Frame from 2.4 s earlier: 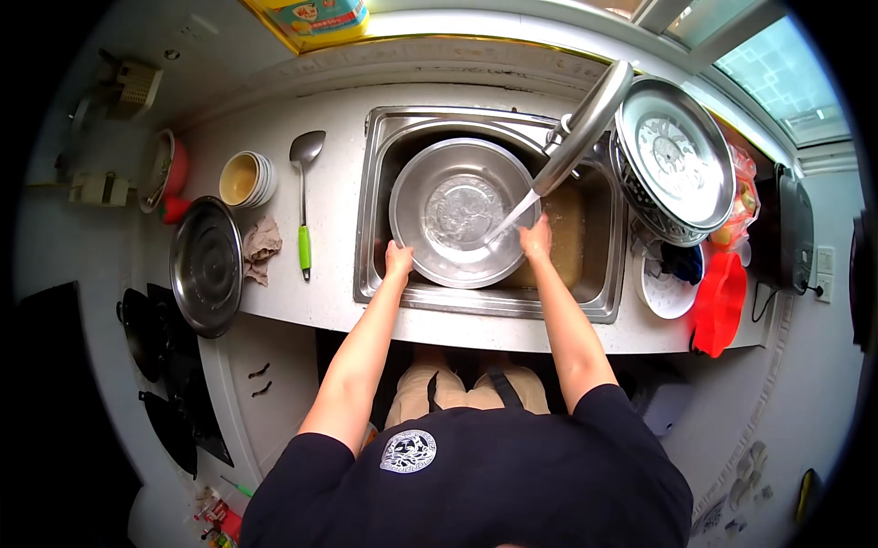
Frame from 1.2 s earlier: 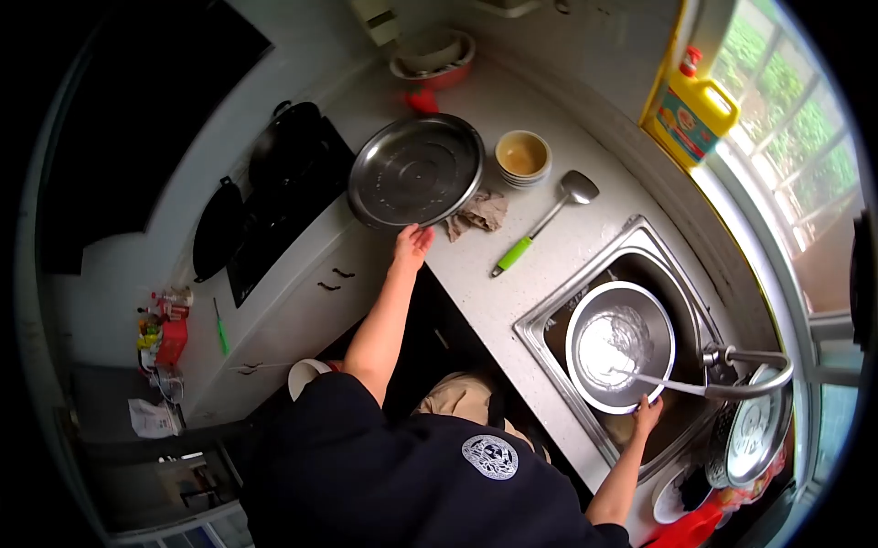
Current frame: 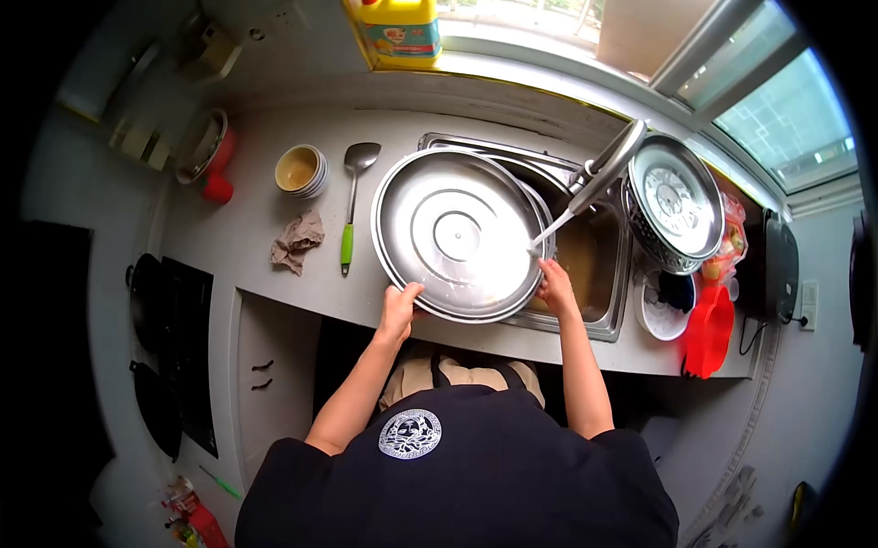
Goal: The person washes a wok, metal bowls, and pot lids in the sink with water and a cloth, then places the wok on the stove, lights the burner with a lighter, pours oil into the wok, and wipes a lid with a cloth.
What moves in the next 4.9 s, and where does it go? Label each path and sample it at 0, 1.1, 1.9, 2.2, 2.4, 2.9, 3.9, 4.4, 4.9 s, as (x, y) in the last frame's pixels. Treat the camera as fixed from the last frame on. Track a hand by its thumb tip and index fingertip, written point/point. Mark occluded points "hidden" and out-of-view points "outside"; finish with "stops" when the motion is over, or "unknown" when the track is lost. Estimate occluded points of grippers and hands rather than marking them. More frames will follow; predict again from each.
large steel lid with black knob: (458, 236) (479, 257) (465, 260) (441, 202) (475, 191) (546, 210) (521, 203) (552, 221) (579, 262)
left hand: (418, 287)/(423, 286) (420, 234)/(411, 220) (397, 238)/(387, 231) (380, 235)/(367, 223) (401, 236)/(391, 225) (478, 256)/(473, 249) (486, 213)/(490, 210) (548, 226)/(552, 222) (498, 224)/(494, 207)
right hand: (541, 261)/(537, 259) (550, 306)/(548, 303) (544, 292)/(546, 293) (500, 253)/(506, 249) (538, 243)/(547, 236) (599, 246)/(611, 242) (578, 228)/(547, 227) (608, 246)/(604, 244) (585, 279)/(585, 268)

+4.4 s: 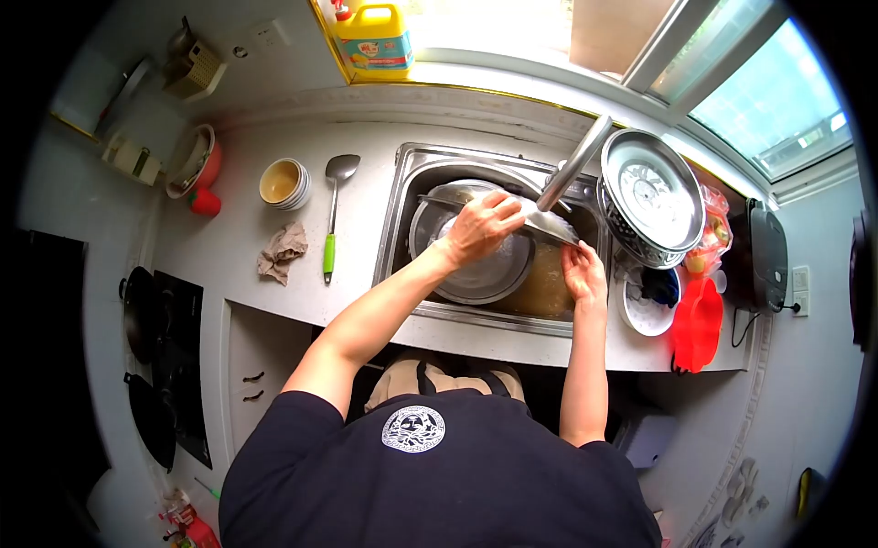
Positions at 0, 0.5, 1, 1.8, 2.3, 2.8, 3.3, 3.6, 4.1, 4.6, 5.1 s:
large steel lid with black knob: (519, 219) (544, 257) (464, 226) (489, 223) (377, 188) (211, 248) (236, 257) (243, 243) stops
smaller shiny steel lid: (652, 189) (652, 189) (652, 189) (652, 189) (652, 189) (652, 189) (652, 189) (655, 191) (558, 291) (471, 235) (515, 229)
left hand: (515, 223)/(518, 220) (469, 226)/(466, 210) (398, 259)/(404, 252) (425, 254)/(443, 266) (337, 219)/(345, 218) (208, 321)/(212, 314) (247, 298)/(250, 288) (264, 290)/(271, 292) (451, 262)/(457, 269) (416, 234)/(412, 221) (453, 255)/(454, 249)
right hand: (582, 242)/(578, 241) (556, 275)/(556, 264) (495, 248)/(492, 240) (536, 293)/(534, 287) (478, 269)/(477, 261) (547, 276)/(544, 272) (640, 236)/(630, 240) (658, 235)/(658, 233) (618, 328)/(609, 334) (508, 283)/(504, 280) (561, 254)/(571, 240)

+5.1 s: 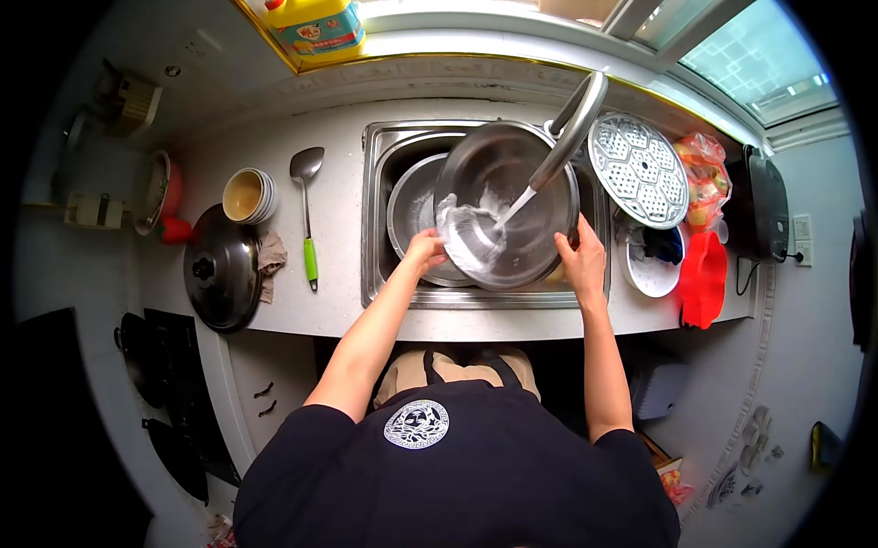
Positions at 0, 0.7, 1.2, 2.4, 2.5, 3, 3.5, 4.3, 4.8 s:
smaller shiny steel lid: (506, 205) (477, 189) (447, 250) (538, 207) (534, 204) (445, 185) (508, 204) (428, 236) (502, 214)
left hand: (442, 239)/(441, 230) (409, 224)/(408, 213) (379, 234)/(369, 235) (467, 176)/(469, 172) (458, 182)/(464, 176) (373, 211)/(375, 206) (453, 224)/(459, 220) (357, 221)/(352, 211) (424, 230)/(421, 224)
right hand: (562, 234)/(571, 216) (541, 222)/(554, 212) (521, 276)/(522, 279) (591, 240)/(591, 240) (591, 237)/(591, 235) (529, 190)/(531, 183) (574, 206)/(586, 211) (502, 250)/(511, 254) (572, 199)/(581, 195)

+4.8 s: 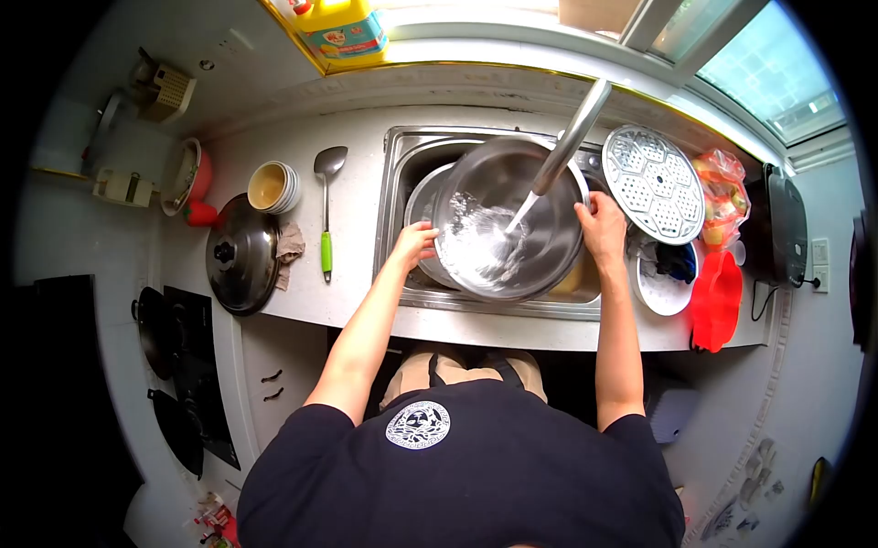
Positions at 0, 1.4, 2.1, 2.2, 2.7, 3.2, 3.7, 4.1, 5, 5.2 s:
smaller shiny steel lid: (510, 219) (338, 233) (304, 170) (329, 162) (330, 156) (261, 181) (256, 187) (256, 192) stops
beige dishcloth: (289, 249) (289, 249) (289, 249) (289, 249) (292, 241) (272, 251) (273, 281) (305, 310) (468, 207) (470, 217)
left hand: (435, 231)/(434, 225) (304, 320)/(288, 302) (306, 332)/(305, 325) (300, 327)/(298, 319) (281, 262)/(275, 242) (253, 260)/(250, 248) (245, 295)/(241, 282) (276, 312)/(277, 301) (464, 230)/(468, 209) (458, 236)/(460, 216)
right hand: (577, 206)/(587, 203) (453, 246)/(458, 243) (353, 197)/(358, 202) (376, 198)/(376, 201) (372, 193)/(375, 192) (285, 185)/(294, 184) (276, 186)/(284, 183) (273, 211)/(295, 208) (479, 225)/(490, 205) (474, 225)/(482, 209)

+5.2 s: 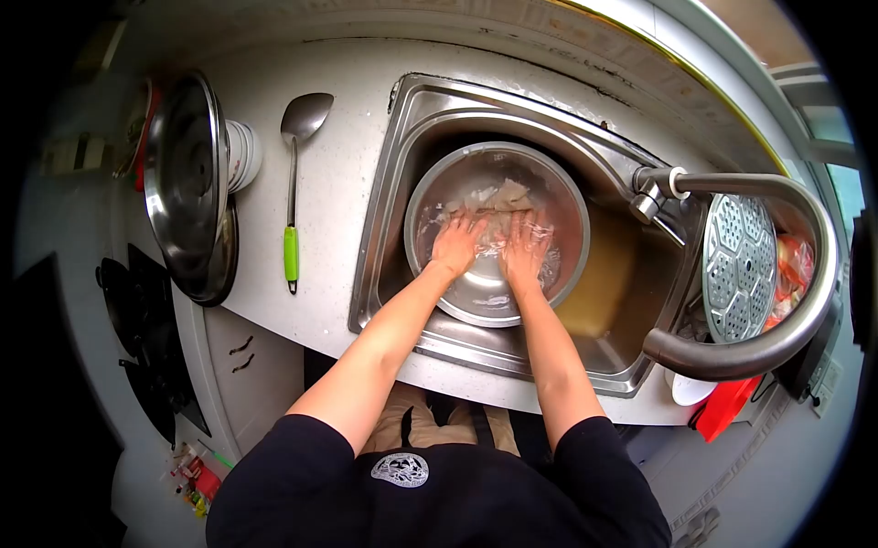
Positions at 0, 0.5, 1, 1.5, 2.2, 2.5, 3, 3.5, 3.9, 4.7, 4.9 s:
large steel lid with black knob: (209, 271) (209, 271) (209, 271) (209, 271) (209, 271) (209, 271) (209, 271) (209, 271) (209, 271) (187, 252) (178, 267)
beige dishcloth: (497, 212) (488, 235) (483, 261) (486, 262) (491, 265) (493, 266) hidden hidden hidden (256, 356) (218, 332)
left hand: (476, 244)/(485, 216) (475, 205)/(496, 223) (481, 232)/(469, 216) (494, 309)/(484, 260) (508, 357)/(520, 341) (473, 354)/(470, 346) (448, 421)/(447, 409) (257, 448)/(252, 444) (314, 491)/(319, 489) (197, 303)/(200, 297) (193, 320)/(189, 313)
right hand: (501, 235)/(517, 214) (482, 253)/(492, 248) (488, 248)/(461, 233) (500, 243)/(478, 235) (525, 246)/(505, 258) (511, 238)/(478, 239) (497, 294)/(475, 288) (518, 296)/(513, 326) (463, 340)/(458, 350) (216, 355)/(227, 324) (186, 326)/(194, 313)

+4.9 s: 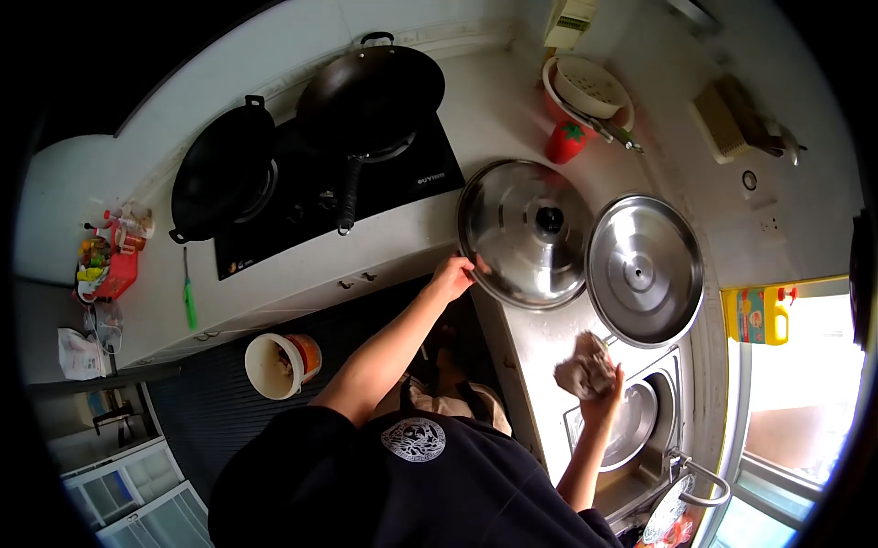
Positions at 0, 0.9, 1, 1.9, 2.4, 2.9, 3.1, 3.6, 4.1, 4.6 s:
large steel lid with black knob: (527, 233) (254, 344) (190, 344) (103, 441) (110, 458) (122, 445) (141, 452) (144, 456) (158, 438) (178, 425)
beige dishcloth: (584, 367) (438, 229) (363, 298) (142, 418) (160, 408) (144, 400) (129, 382) (138, 427) (159, 491) (137, 417)
left hand: (471, 267)/(477, 257) (245, 420)/(241, 420) (210, 428)/(203, 427) (152, 461)/(143, 459) (143, 497)/(137, 479) (157, 492)/(157, 474) (154, 485)/(161, 470) (136, 441)/(136, 439) (167, 451)/(169, 440) (187, 447)/(189, 437)
right hand: (622, 367)/(604, 349) (436, 207)/(433, 192) (362, 292)/(371, 258) (152, 432)/(140, 418) (149, 398)/(147, 402) (128, 387)/(130, 389) (119, 385)/(121, 385) (137, 441)/(138, 429) (166, 499)/(148, 482) (138, 429)/(128, 405)

